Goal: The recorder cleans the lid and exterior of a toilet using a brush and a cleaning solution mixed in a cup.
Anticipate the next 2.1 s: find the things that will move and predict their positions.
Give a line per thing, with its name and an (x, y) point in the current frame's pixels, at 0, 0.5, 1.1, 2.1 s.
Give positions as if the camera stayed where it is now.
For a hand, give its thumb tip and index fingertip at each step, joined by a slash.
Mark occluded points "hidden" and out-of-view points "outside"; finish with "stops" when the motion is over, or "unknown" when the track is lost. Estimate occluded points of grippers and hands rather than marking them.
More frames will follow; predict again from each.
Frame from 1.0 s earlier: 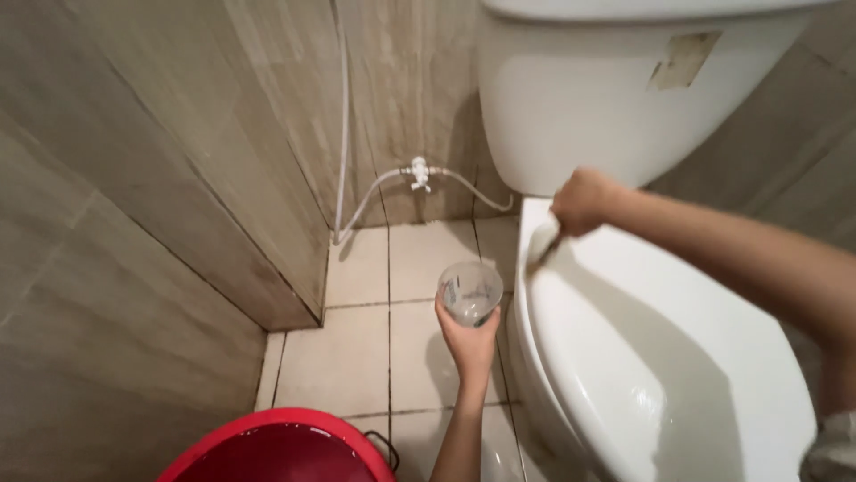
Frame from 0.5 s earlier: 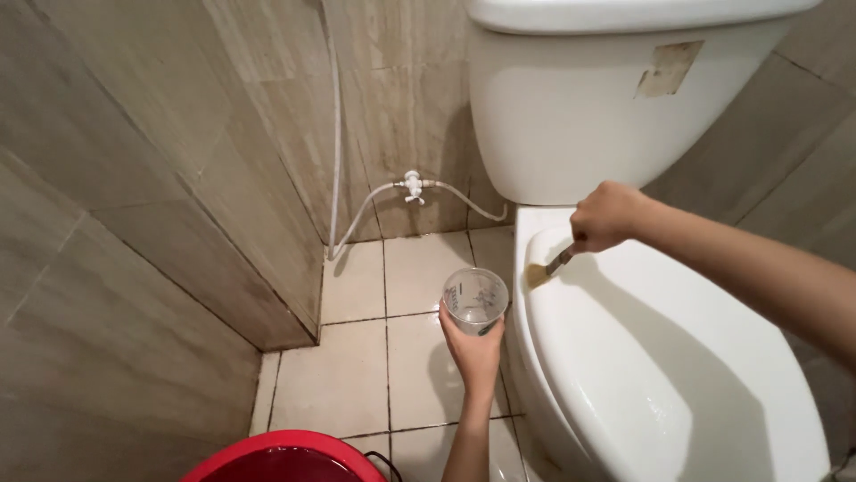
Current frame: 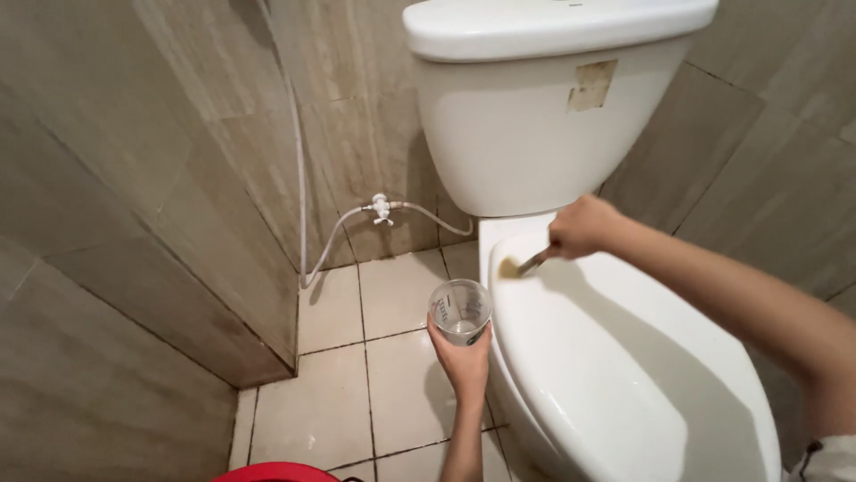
small brush with yellowish bristles: (530, 262) (512, 240) (562, 272) (616, 232)
right hand: (546, 256)/(569, 244) (522, 250)/(550, 236) (584, 279)/(590, 293) (625, 256)/(634, 268)

